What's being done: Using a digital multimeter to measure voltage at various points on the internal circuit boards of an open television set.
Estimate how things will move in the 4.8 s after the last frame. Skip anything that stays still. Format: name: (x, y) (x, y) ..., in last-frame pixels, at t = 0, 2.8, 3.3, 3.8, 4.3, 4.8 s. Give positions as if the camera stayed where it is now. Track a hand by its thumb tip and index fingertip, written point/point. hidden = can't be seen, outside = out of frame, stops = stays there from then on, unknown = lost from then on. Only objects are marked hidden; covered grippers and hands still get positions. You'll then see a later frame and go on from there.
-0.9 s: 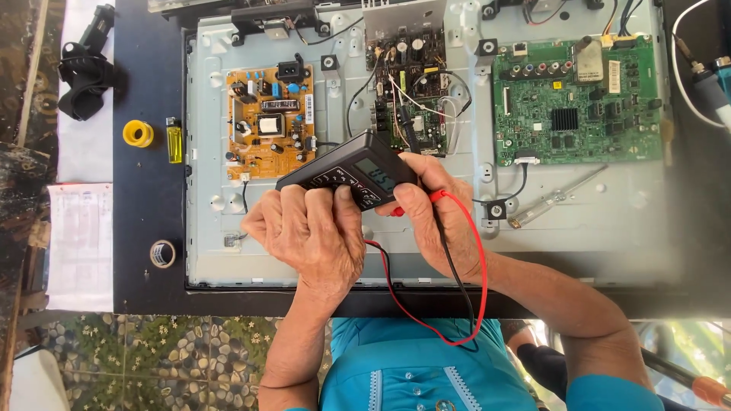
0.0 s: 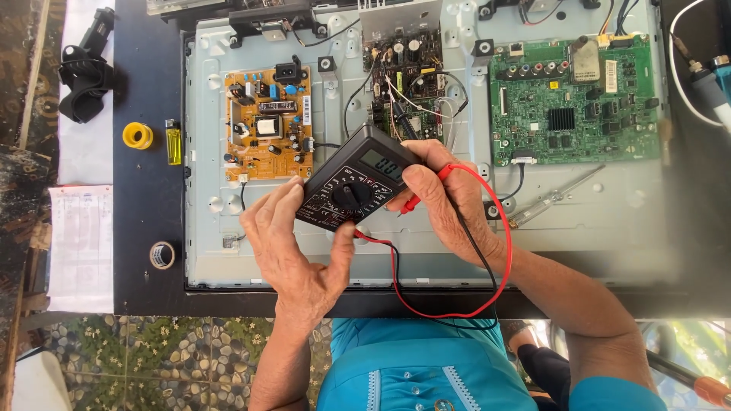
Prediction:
black digital multimeter: (354, 183) (152, 204) stops
red and black test leads with probes: (445, 177) (42, 137) outside (62, 93) (83, 105) (168, 71)
left hand: (345, 224)/(299, 191) outside outside (30, 93)/(33, 82) (114, 54)/(108, 43) (200, 140)/(215, 142)

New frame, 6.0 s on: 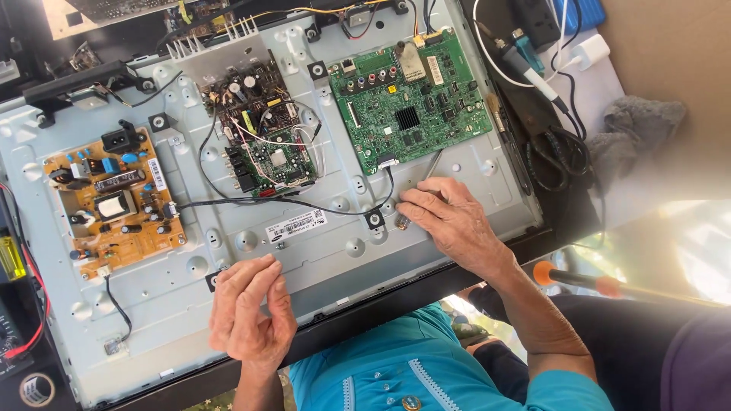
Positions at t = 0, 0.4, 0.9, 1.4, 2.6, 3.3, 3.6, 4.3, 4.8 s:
clear-handled tester screwdriver: (420, 190) (420, 191) (488, 195) (384, 251) (399, 222) (435, 219) (414, 212) (400, 201) hidden
left hand: (277, 280)/(277, 268) (271, 283)/(272, 270) (216, 318)/(209, 306) (234, 292)/(230, 285) (276, 242)/(285, 248) (277, 274)/(266, 270) (257, 283)/(250, 279) (219, 284)/(214, 281) (216, 279)/(203, 268)
right hand: (407, 210)/(399, 201) (410, 201)/(402, 199) (492, 193)/(499, 184) (381, 257)/(400, 249) (393, 222)/(412, 218) (434, 226)/(441, 224) (415, 223)/(406, 216) (403, 229)/(398, 205) (342, 201)/(347, 171)

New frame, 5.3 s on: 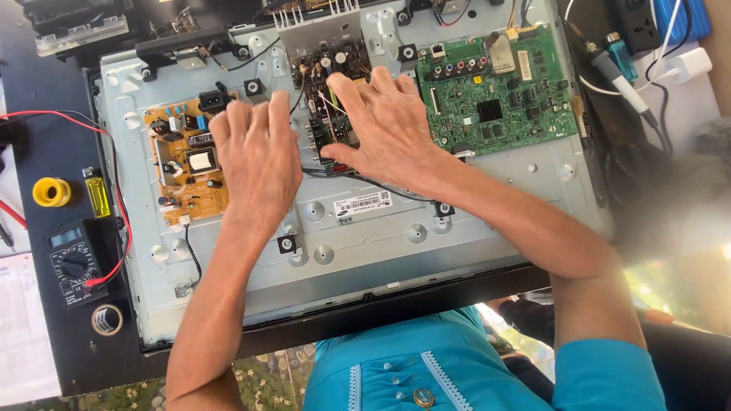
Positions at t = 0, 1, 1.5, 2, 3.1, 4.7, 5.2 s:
bundle of thin white and black wires: (331, 107) (334, 96) (330, 87) (346, 69) (370, 14) (358, 33) (389, 92)
left hand: (272, 127)/(283, 114) (284, 97)/(292, 74) (294, 48)/(307, 49) (336, 97)/(322, 30) (321, 47)/(320, 16) (314, 58)/(333, 31) (322, 62)/(336, 50)
right hand: (322, 155)/(337, 89) (355, 126)/(331, 87) (340, 158)/(347, 121) (355, 58)/(353, 83) (386, 3)/outside (399, 7)/(386, 17) unknown

